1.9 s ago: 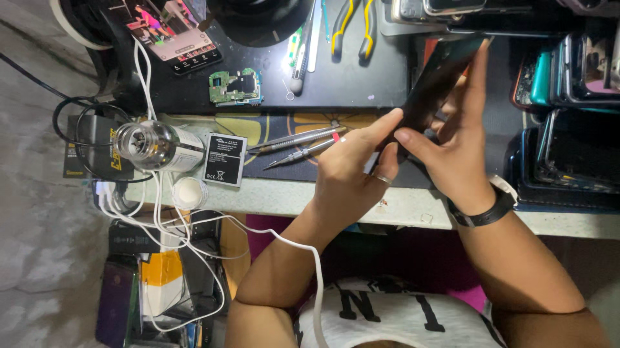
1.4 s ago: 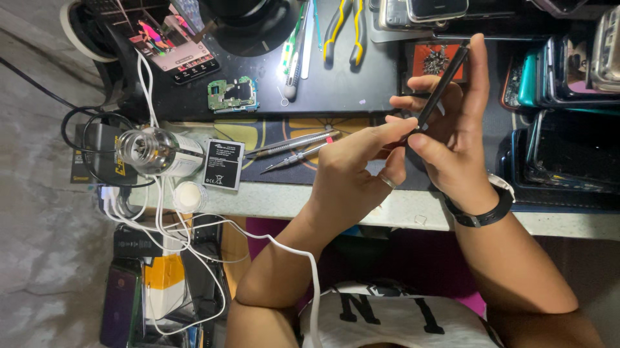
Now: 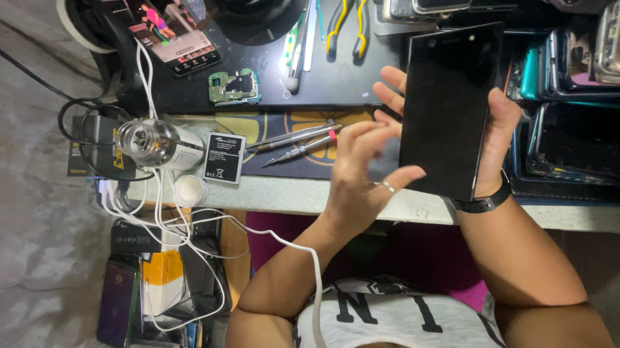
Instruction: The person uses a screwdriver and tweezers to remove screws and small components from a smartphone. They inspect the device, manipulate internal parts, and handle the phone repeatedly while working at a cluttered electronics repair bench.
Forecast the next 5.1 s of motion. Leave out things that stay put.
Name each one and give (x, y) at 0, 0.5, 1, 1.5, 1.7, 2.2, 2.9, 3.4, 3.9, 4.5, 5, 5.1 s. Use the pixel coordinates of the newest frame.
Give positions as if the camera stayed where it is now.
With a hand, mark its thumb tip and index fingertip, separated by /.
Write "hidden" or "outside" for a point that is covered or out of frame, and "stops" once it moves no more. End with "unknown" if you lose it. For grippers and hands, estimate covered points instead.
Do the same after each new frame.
black Sony Xperia smartphone: (449, 114) (422, 106) (420, 109) (400, 137) (378, 150) (392, 140) (395, 110) (394, 109) (385, 119) (381, 112) (375, 101) (377, 97)
left hand: (419, 173)/(394, 131) (381, 154)/(378, 126) (386, 158)/(384, 128) (395, 168)/(381, 128) (372, 166)/(353, 125) (381, 150)/(365, 110) (388, 154)/(383, 121) (382, 151)/(370, 113) (375, 159)/(362, 119) (374, 157)/(370, 117) (372, 145)/(371, 106) (372, 142)/(372, 104)
right hand: (500, 90)/(415, 67) (441, 89)/(435, 57) (440, 89)/(429, 72) (405, 102)/(395, 97) (379, 117)/(372, 89) (391, 111)/(372, 92) (405, 81)/(391, 66) (400, 79)/(391, 58) (403, 104)/(382, 62) (386, 111)/(375, 68) (382, 99)/(370, 58) (384, 95)/(371, 55)

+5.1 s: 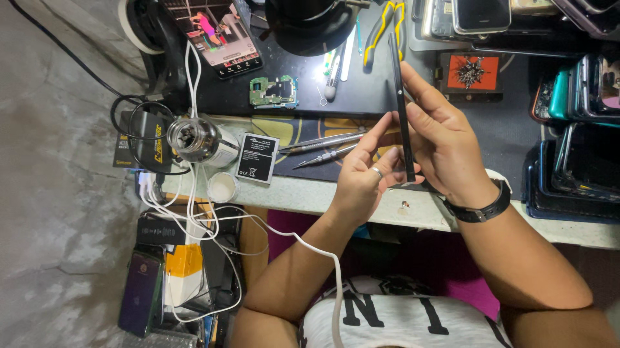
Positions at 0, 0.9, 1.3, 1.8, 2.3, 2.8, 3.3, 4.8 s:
black Sony Xperia smartphone: (402, 108) (428, 136) (449, 116) (447, 121) (406, 144) (426, 145) (441, 171) (442, 156)
left hand: (394, 151)/(395, 114) (371, 149)/(396, 139) (368, 121)/(370, 105) (369, 120)/(368, 103) (379, 149)/(376, 120) (428, 167)/(428, 126) (432, 184)/(440, 152) (404, 161)/(391, 119)
right hand: (411, 107)/(400, 68) (438, 137)/(476, 83) (460, 121)/(500, 114) (461, 123)/(495, 114) (431, 163)/(434, 143) (442, 156)/(446, 136) (443, 152)/(446, 145) (521, 128)/(463, 138)

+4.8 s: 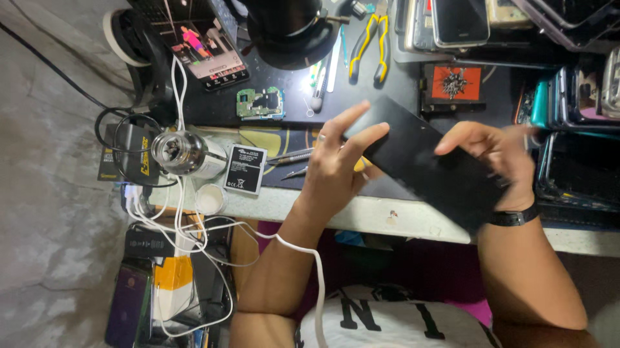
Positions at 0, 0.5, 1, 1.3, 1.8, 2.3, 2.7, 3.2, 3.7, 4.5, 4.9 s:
black Sony Xperia smartphone: (429, 164) (426, 152) (411, 142) (412, 140) (418, 132) (442, 134) (433, 138) (453, 136) (466, 129) (467, 130) (462, 133)
left hand: (393, 170)/(379, 129) (394, 172)/(391, 155) (399, 184)/(381, 177) (399, 185)/(383, 177) (408, 177)/(406, 133) (408, 198)/(411, 171) (419, 198)/(413, 173) (389, 181)/(388, 171) (313, 170)/(314, 164) (299, 158)/(298, 156) (287, 158)/(287, 159)
right hand: (505, 137)/(450, 146) (422, 151)/(428, 135) (414, 148)/(426, 125) (412, 146)/(428, 119) (401, 165)/(457, 87) (455, 140)/(448, 89) (446, 146)/(441, 91) (452, 136)/(427, 103) (491, 118)/(443, 105) (522, 120)/(439, 91) (515, 118)/(441, 87)

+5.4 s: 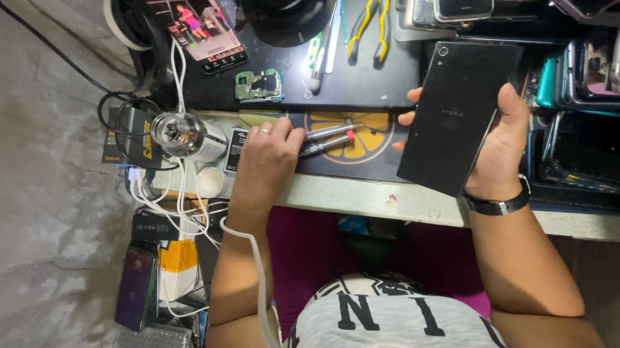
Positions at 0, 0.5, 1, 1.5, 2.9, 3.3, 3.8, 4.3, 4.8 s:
black Sony Xperia smartphone: (457, 117) (455, 107) (456, 99) (456, 98) (465, 99) (447, 106) (443, 108) (449, 110) (451, 108)
silver metal craft knife: (322, 133) (324, 112) (384, 188) (384, 189) (366, 182) (358, 172) (355, 171) (381, 184) (369, 169)
left hand: (294, 144)/(297, 139) (311, 144)/(314, 120) (423, 166)/(412, 159) (425, 164)/(416, 154) (416, 163)/(405, 154) (402, 145)/(393, 140) (395, 141)/(385, 139) (402, 144)/(396, 142) (402, 134)/(393, 131)
right hand: (515, 83)/(436, 78) (513, 88)/(445, 74) (489, 98)/(464, 69) (489, 101)/(464, 68) (465, 120)/(485, 74) (439, 109)/(488, 57) (440, 104)/(485, 62) (444, 104)/(497, 61) (449, 101)/(500, 57)

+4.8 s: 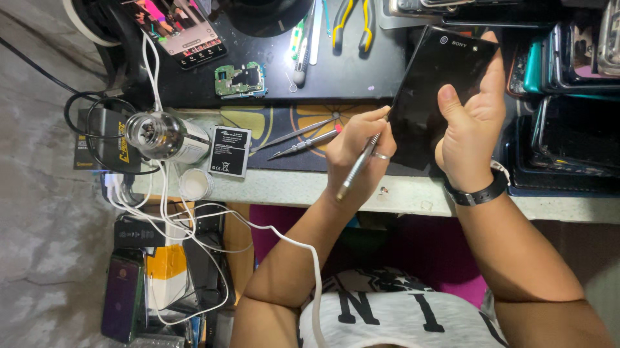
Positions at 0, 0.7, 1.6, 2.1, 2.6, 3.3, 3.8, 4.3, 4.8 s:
silver metal craft knife: (359, 162) (352, 156) (386, 203) (379, 200) (339, 158) (362, 192) (390, 205) (362, 201) (348, 205)
left hand: (390, 126)/(381, 123) (383, 133)/(374, 130) (384, 169)/(378, 172) (382, 161)/(377, 158) (374, 148)/(366, 147) (380, 161)/(376, 154) (384, 165)/(382, 162) (380, 158)/(372, 157) (363, 152)/(364, 152)
right hand: (436, 90)/(484, 43) (437, 87)/(471, 43) (434, 85)/(466, 44) (442, 85)/(468, 42) (442, 82)/(469, 37) (446, 80)/(468, 40) (447, 79)/(474, 36) (459, 78)/(493, 40) (435, 127)/(511, 82)

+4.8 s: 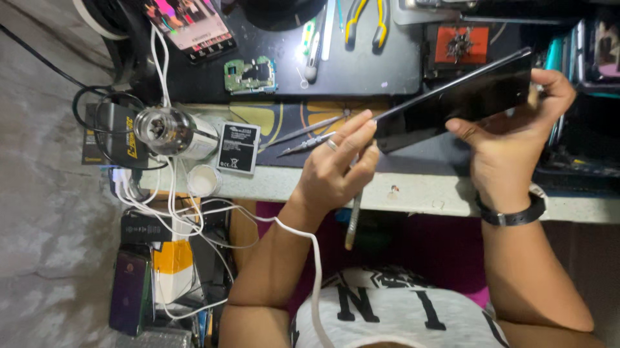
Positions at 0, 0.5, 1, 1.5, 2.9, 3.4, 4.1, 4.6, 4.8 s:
black Sony Xperia smartphone: (453, 102) (436, 126) (447, 128) stops
silver metal craft knife: (356, 203) (349, 212) (354, 221) (361, 226) (354, 223) (345, 151) (351, 134) (342, 104) (347, 128)
left hand: (372, 150)/(373, 149) (368, 153)/(366, 162) (375, 160)/(374, 167) (383, 163)/(375, 168) (375, 161)/(379, 159) (379, 148)/(368, 147) (386, 139)/(370, 133) (382, 134)/(368, 125) (374, 136)/(366, 131)
right hand: (445, 125)/(526, 80) (418, 137)/(466, 95) (394, 138)/(400, 133) (393, 138)/(397, 132) (395, 136)/(395, 132) (395, 137)/(395, 133) (400, 132)/(397, 131) (398, 144)/(408, 144) (397, 139)/(403, 141)

